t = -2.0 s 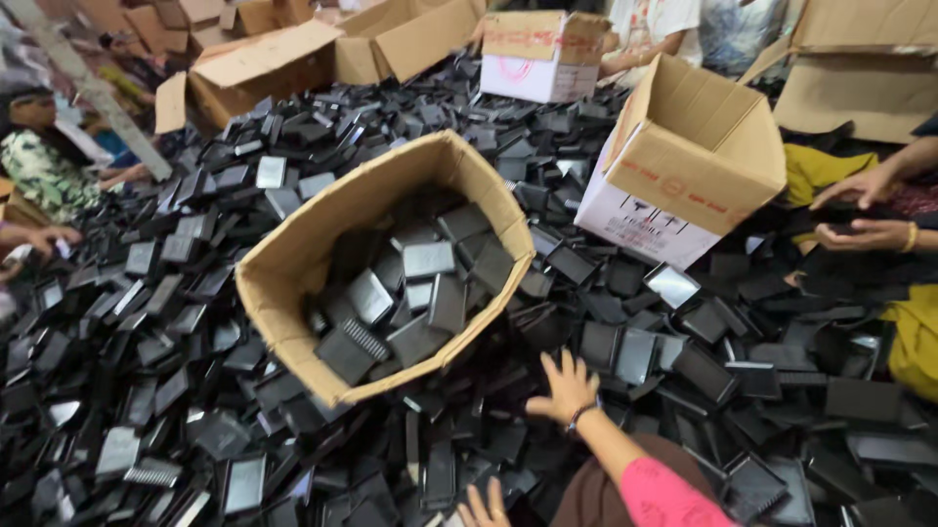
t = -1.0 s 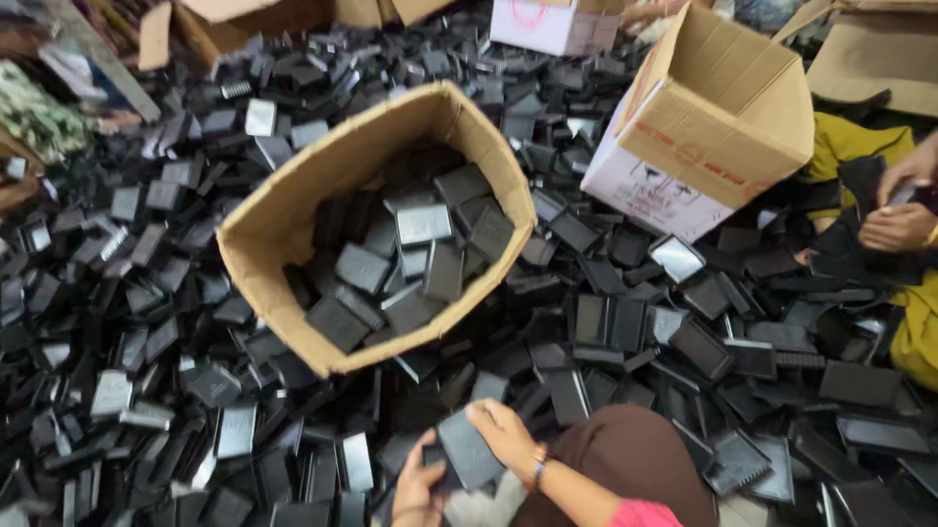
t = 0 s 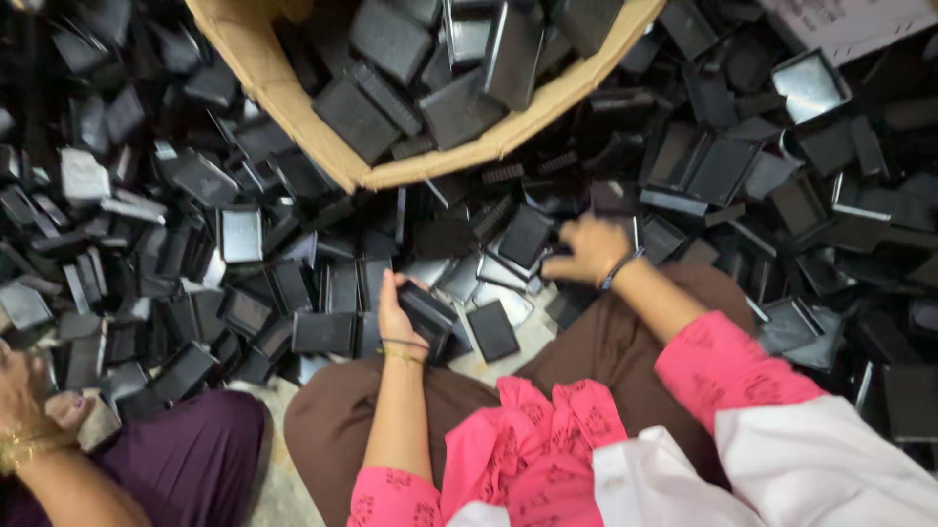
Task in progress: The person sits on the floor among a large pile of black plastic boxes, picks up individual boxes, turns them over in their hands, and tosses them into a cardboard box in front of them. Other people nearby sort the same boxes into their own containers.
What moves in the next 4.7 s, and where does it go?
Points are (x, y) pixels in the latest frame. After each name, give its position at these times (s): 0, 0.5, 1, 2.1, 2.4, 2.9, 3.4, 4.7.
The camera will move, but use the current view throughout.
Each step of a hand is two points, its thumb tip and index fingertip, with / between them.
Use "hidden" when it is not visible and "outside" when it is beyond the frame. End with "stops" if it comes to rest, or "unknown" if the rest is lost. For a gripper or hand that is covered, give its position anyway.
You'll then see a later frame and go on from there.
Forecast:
black plastic box: (429, 316) (505, 351) (485, 301) hidden hidden hidden outside outside
black plastic box: hidden hidden hidden hidden hidden (415, 307) (442, 320) (486, 369)
left hand: (385, 269)/(402, 280) (481, 292)/(517, 296) (436, 269)/(476, 264) (342, 295)/(348, 281) (392, 270)/(400, 270) (413, 280)/(407, 275) (425, 281)/(415, 276) (487, 314)/(497, 314)
right hand: (544, 265)/(562, 236) (533, 352)/(517, 313) (507, 322)/(506, 292) unknown

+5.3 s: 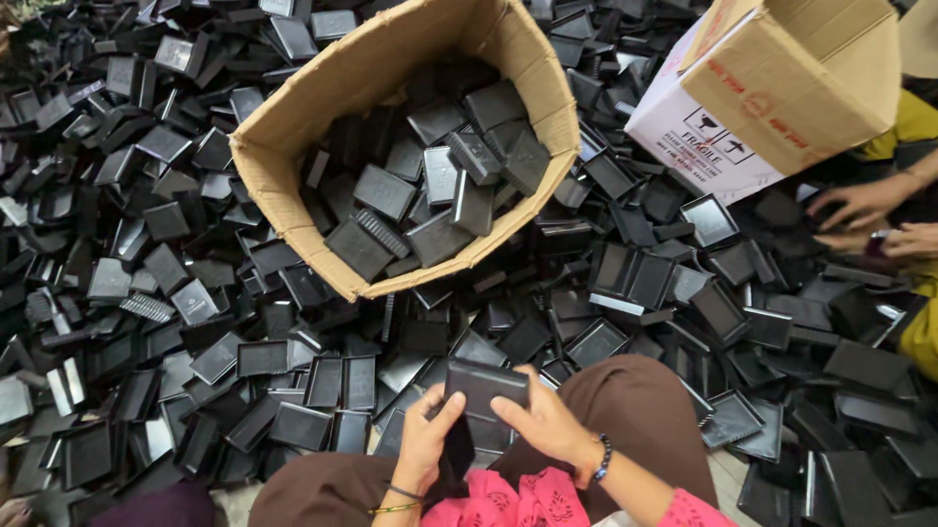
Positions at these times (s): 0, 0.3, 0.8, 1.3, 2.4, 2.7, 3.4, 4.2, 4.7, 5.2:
black ribbed plastic box: (487, 389) (457, 177) hidden hidden hidden hidden hidden hidden hidden hidden
black plastic box: (456, 451) (414, 390) (405, 402) (413, 415) (461, 372) (437, 397) (423, 441) (442, 399) (401, 411) (394, 425)
left hand: (461, 396)/(467, 390) (372, 364)/(384, 349) (369, 366)/(374, 367) (384, 369)/(392, 372) (453, 362)/(446, 379) (369, 374)/(417, 352) (420, 418)/(393, 369) (432, 386)/(415, 368) (364, 370)/(380, 379) (337, 373)/(357, 374)
right hand: (497, 401)/(505, 383) (469, 259)/(493, 242) (478, 315)/(476, 313) (406, 285)/(411, 280) (457, 388)/(475, 334) (442, 422)/(445, 371) (443, 432)/(429, 405) (449, 426)/(451, 418) (472, 374)/(480, 362) (454, 420)/(451, 385)

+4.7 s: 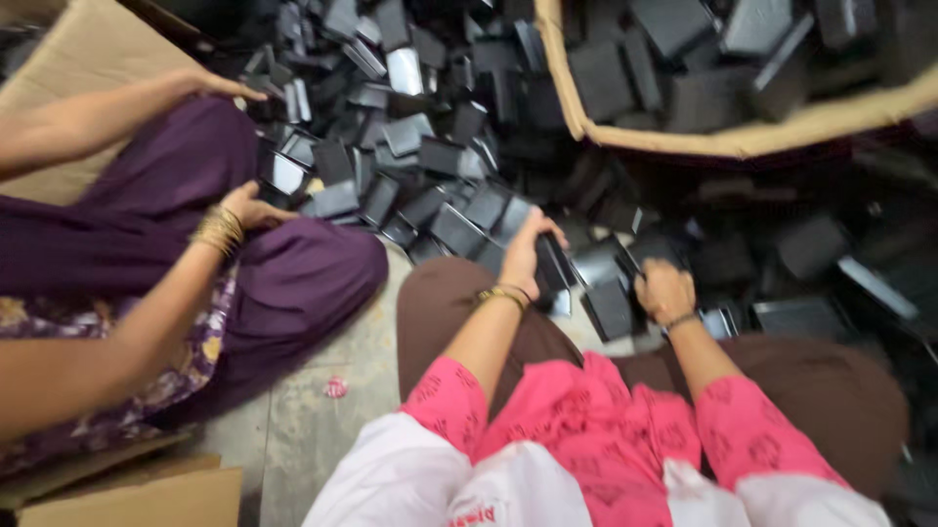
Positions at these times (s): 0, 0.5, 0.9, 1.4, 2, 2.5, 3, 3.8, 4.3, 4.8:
black plastic box: (553, 266) (537, 274) (539, 275) (554, 285) (605, 273) (613, 273) hidden hidden hidden hidden
black plastic box: hidden hidden hidden hidden hidden hidden hidden (546, 263) (580, 263) (551, 240)
left hand: (536, 211)/(547, 227) (510, 201)/(525, 212) (516, 202)/(528, 213) (567, 224)/(570, 230) (576, 219)/(611, 228) (622, 256)/(618, 223) (447, 199)/(458, 179) (534, 217)/(544, 224) (551, 239)/(552, 210) (486, 207)/(532, 201)
right hand: (630, 269)/(644, 262) (590, 300)/(605, 268) (645, 258)/(659, 247) (624, 269)/(634, 277) (620, 291)/(643, 251) (624, 302)/(638, 262) unknown

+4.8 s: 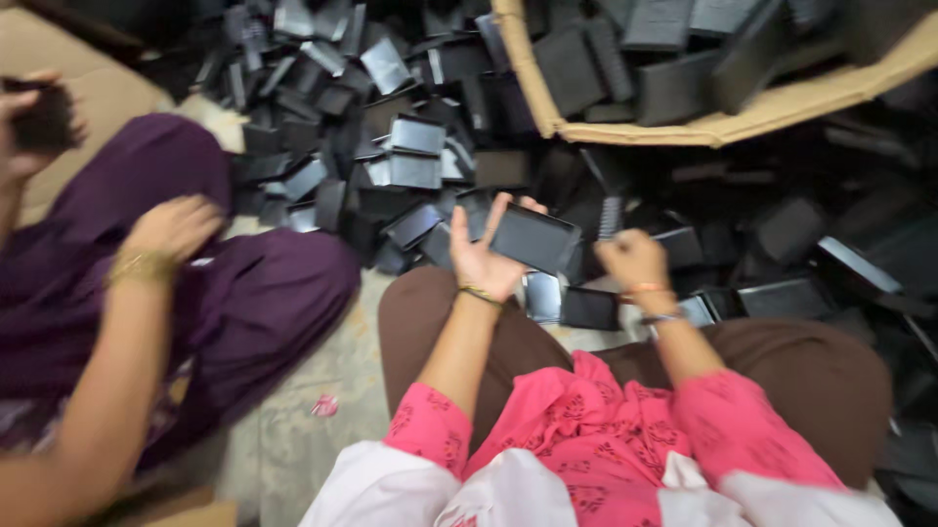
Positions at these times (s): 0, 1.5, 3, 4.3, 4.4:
black plastic box: (533, 239) (587, 299) (498, 274) (572, 208) (622, 116)
left hand: (465, 210)/(512, 201) (527, 244)/(560, 263) (500, 218)/(504, 226) (508, 220)/(517, 188) (445, 201)/(472, 176)
right hand: (600, 243)/(612, 247) (590, 332)/(609, 308) (544, 239)/(539, 234) (618, 231)/(613, 213) (642, 140)/(642, 141)

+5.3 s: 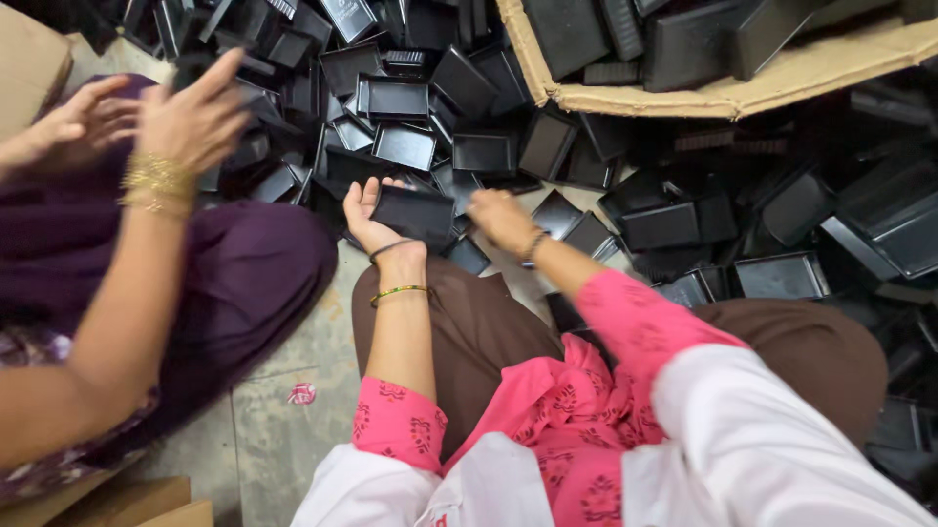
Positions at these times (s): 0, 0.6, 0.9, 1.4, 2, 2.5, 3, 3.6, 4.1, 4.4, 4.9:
black plastic box: (413, 215) (539, 271) (563, 300) (579, 265) (562, 291) hidden hidden hidden hidden hidden hidden
black plastic box: hidden hidden hidden hidden hidden hidden (503, 249) (598, 248) (571, 267) (608, 183) hidden
left hand: (362, 184)/(381, 183) (551, 197)/(559, 216) (558, 221)/(580, 240) (518, 203)/(574, 209) (477, 259)/(512, 245) (531, 234)/(509, 188) (491, 204)/(489, 189) (550, 207)/(580, 212) (575, 245)/(570, 205) (511, 238)/(535, 163) (535, 207)/(537, 209)
right hand: (478, 210)/(476, 208) (620, 230)/(627, 217) (662, 242)/(663, 224) (585, 308)/(602, 256) (613, 320)/(609, 270) (576, 275)/(571, 273) (544, 251)/(550, 223) (603, 282)/(629, 239) (586, 304)/(605, 254) (680, 219)/(705, 177) (648, 230)/(658, 204)

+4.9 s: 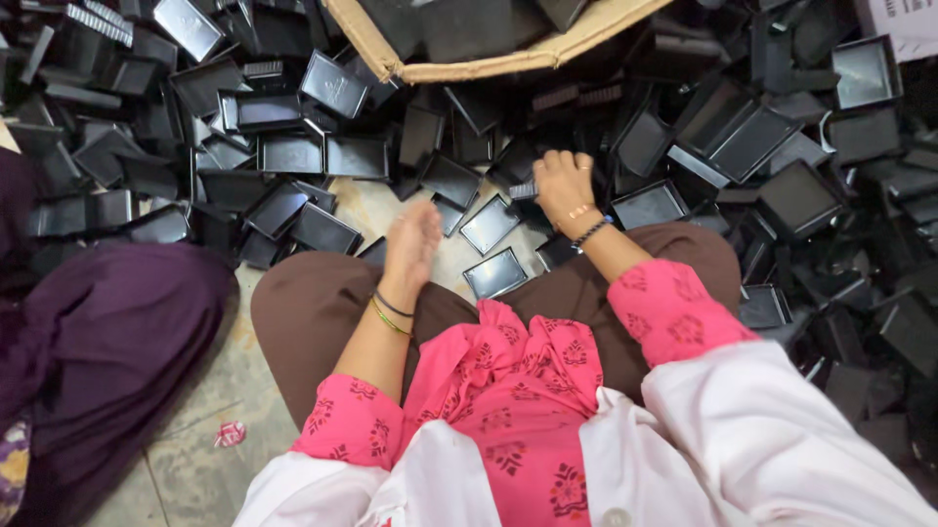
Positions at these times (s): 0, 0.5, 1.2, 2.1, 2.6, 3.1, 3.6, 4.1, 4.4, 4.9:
black plastic box: hidden (375, 210) (457, 224) hidden hidden hidden hidden hidden hidden hidden
black plastic box: hidden hidden hidden hidden hidden (441, 232) (475, 226) (467, 217) (408, 175) hidden
left hand: (430, 191)/(434, 194) (363, 183)/(344, 168) (383, 180)/(443, 170) (355, 171)/(365, 150) (477, 203)/(455, 188) (432, 185)/(438, 187) (428, 184)/(464, 173) (466, 199)/(462, 168) (389, 210)/(406, 143) (439, 194)/(453, 199)
right hand: (538, 193)/(540, 167) (493, 234)/(490, 234) (468, 253)/(474, 205) (535, 24)/(551, 17) (512, 226)/(509, 217) (549, 147)/(554, 141) (487, 244)/(491, 201) (494, 231)/(491, 200) (464, 184)/(463, 145) (604, 152)/(633, 156)

